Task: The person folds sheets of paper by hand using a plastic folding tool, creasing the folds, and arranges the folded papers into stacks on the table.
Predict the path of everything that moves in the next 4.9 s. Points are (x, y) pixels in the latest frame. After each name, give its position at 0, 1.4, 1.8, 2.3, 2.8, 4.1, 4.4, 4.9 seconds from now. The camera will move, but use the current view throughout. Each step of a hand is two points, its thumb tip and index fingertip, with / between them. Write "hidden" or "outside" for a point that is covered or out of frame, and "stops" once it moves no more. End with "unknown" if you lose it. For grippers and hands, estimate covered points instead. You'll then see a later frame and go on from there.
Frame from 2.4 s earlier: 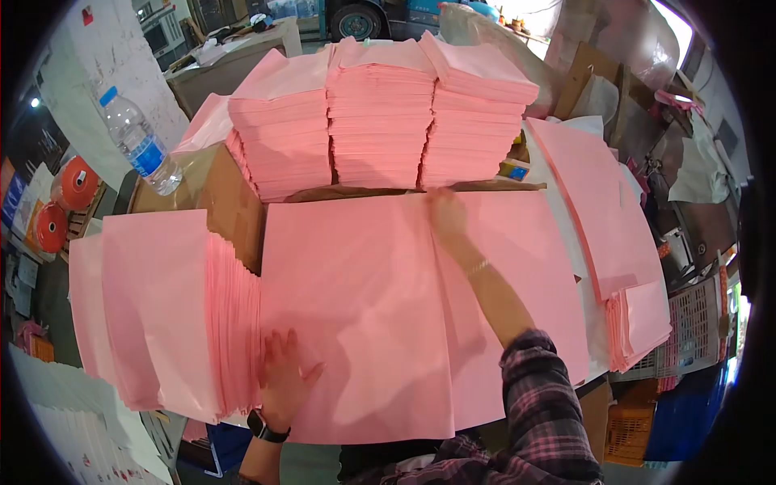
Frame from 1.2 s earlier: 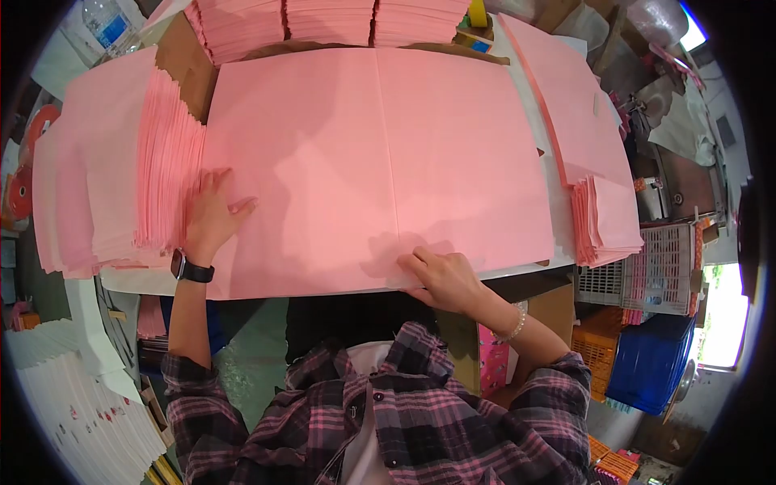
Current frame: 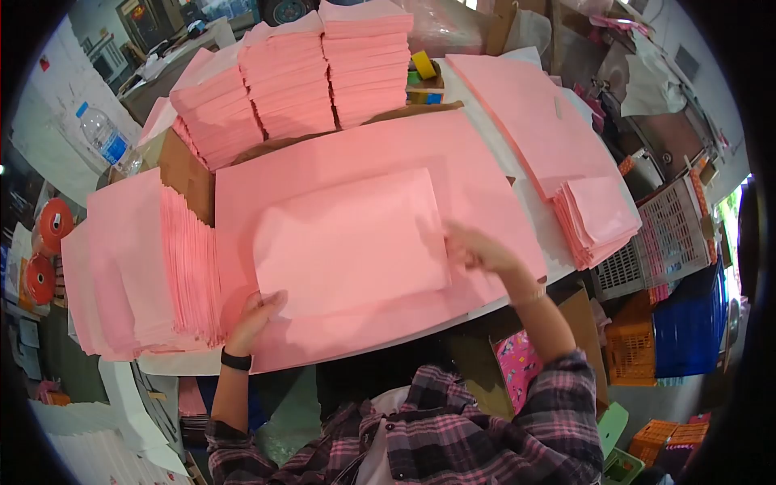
folded pink paper sheet: (352, 242) (352, 241) (377, 243) (380, 241) (375, 249) (354, 294) (340, 248) (336, 252)
translucent plastic folding tool: hidden (461, 262) (475, 289) hidden hidden (430, 255) (426, 235) (423, 227)
left hand: (272, 294)/(280, 290) (338, 260)/(341, 248) (377, 278)/(364, 250) (378, 287)/(364, 253) (392, 251)/(356, 266) (341, 346)/(347, 329) (312, 289)/(316, 314) (308, 287)/(304, 295)
right hand: (448, 233)/(439, 237) (440, 272)/(441, 278) (453, 266)/(454, 275) (438, 284)/(441, 282) (301, 338)/(299, 327) (417, 286)/(402, 271) (428, 238)/(421, 230) (406, 239)/(411, 231)

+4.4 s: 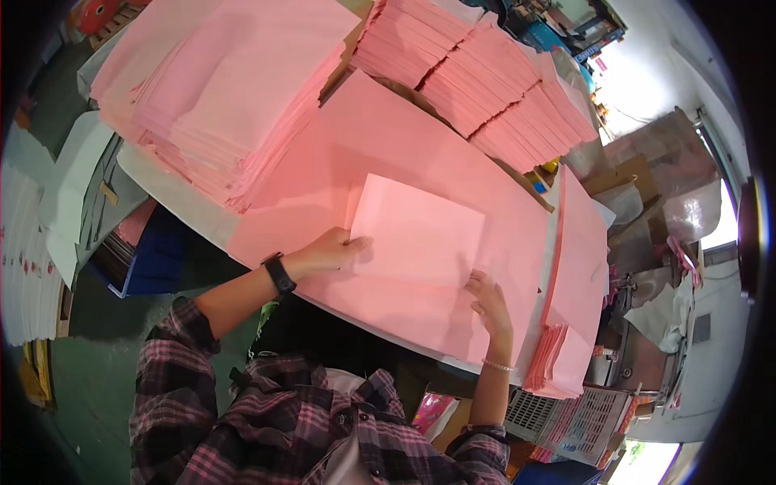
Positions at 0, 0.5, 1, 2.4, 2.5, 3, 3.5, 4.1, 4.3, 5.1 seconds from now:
folded pink paper sheet: (416, 230) (405, 229) (405, 230) (410, 234) (410, 237) (404, 236) (349, 271) (273, 50) (265, 56) (241, 67)
translucent plastic folding tool: (475, 279) (475, 271) (475, 269) (372, 279) (373, 280) (380, 286) (388, 294) (348, 114) (308, 72) outside
stack of folded pink papers: (257, 103) (257, 103) (257, 103) (257, 103) (257, 103) (257, 103) (257, 103) (257, 103) (257, 89) (243, 86)
left hand: (368, 240)/(348, 261) (364, 235)/(349, 237) (352, 236)/(343, 196) (335, 267)/(355, 189) (333, 267)/(356, 190) (367, 264)/(366, 231) (333, 249)/(323, 241) (226, 3)/outside (217, 11)/(216, 3) unknown
right hand: (477, 283)/(474, 272) (458, 267)/(462, 265) (455, 266)/(461, 266) (377, 279)/(380, 277) (406, 283)/(409, 281) (432, 292)/(437, 275) (367, 305)/(370, 290) (332, 107)/(334, 101) (295, 70)/(321, 66) (297, 1)/outside

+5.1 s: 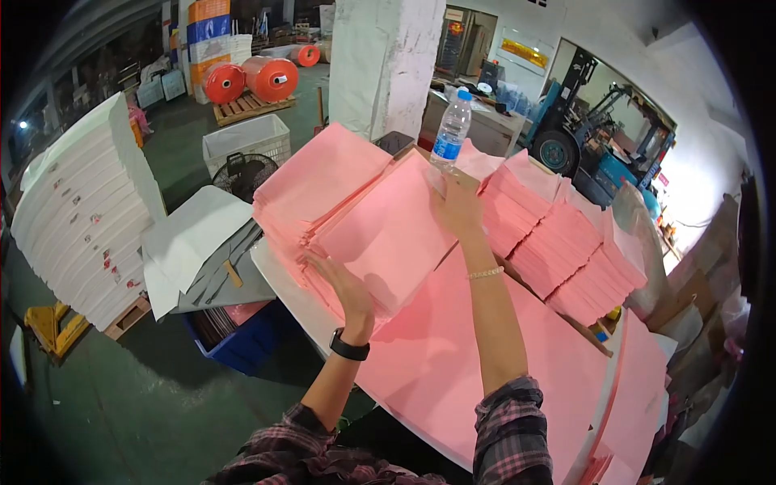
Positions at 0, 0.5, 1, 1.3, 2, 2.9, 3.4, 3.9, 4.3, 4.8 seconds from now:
folded pink paper sheet: (388, 233) (390, 236) (394, 248) (389, 258) (397, 248) (394, 248) (383, 253) (376, 243) (395, 241) (391, 246)
translucent plastic folding tool: (439, 184) (432, 188) (408, 199) (406, 207) (499, 227) (451, 240) (439, 247) (463, 254) (393, 305) (426, 295)
stack of folded pink papers: (383, 245) (386, 250) (391, 257) (386, 269) (393, 259) (389, 260) (378, 265) (381, 259) (390, 256) (384, 260)
right hand: (434, 191)/(447, 176) (426, 192)/(439, 178) (398, 197)/(397, 173) (394, 205)/(395, 184) (490, 227)/(497, 209) (443, 238)/(456, 213) (426, 243)/(440, 222) (453, 249)/(474, 237) (386, 305)/(436, 280) (423, 289)/(456, 274)

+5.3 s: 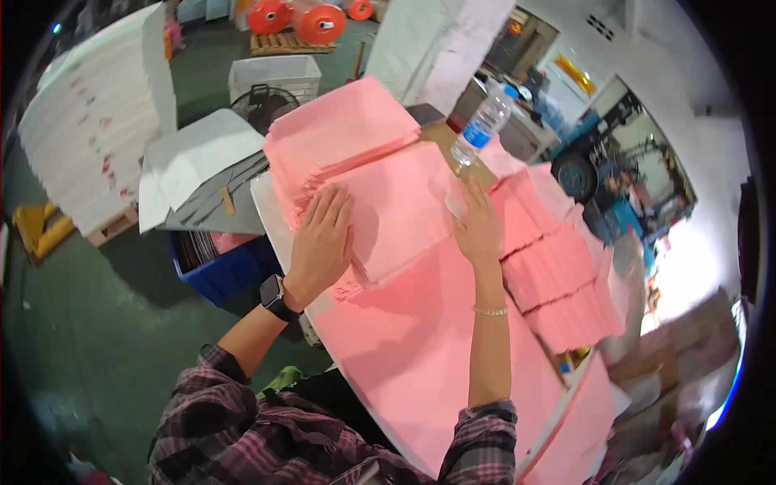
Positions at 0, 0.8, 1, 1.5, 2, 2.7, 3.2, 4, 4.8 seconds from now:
translucent plastic folding tool: (458, 209) (417, 177) (439, 168) (505, 446) outside (431, 372) (402, 282) (425, 382) outside
left hand: (350, 229)/(352, 194) (342, 224)/(340, 189) (344, 227)/(346, 190) outside outside (313, 275)/(308, 251) (310, 216)/(310, 203) (320, 298)/(323, 283) (436, 481)/(458, 479)
right hand: (454, 215)/(464, 184) (411, 180)/(411, 148) (437, 163)/(443, 128) (514, 427)/(509, 408) outside/(469, 477) (446, 352)/(445, 331) (425, 253)/(408, 244) (452, 360)/(432, 336) outside

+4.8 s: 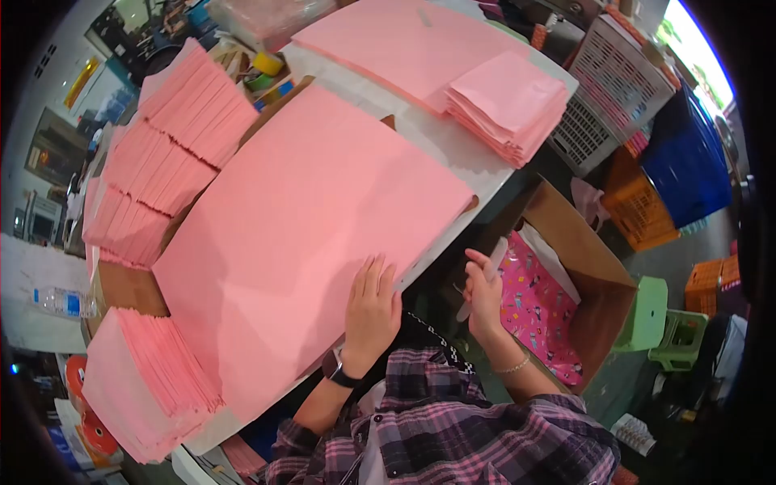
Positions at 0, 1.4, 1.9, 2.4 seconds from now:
translucent plastic folding tool: (483, 279) (460, 218) (452, 216) (454, 210)
left hand: (395, 294)/(391, 264) (430, 249)/(404, 207) (437, 245)/(412, 210) (429, 242)/(408, 212)
right hand: (470, 263)/(467, 255) (458, 216)/(470, 194) (431, 222)/(442, 184) (454, 210)/(471, 178)

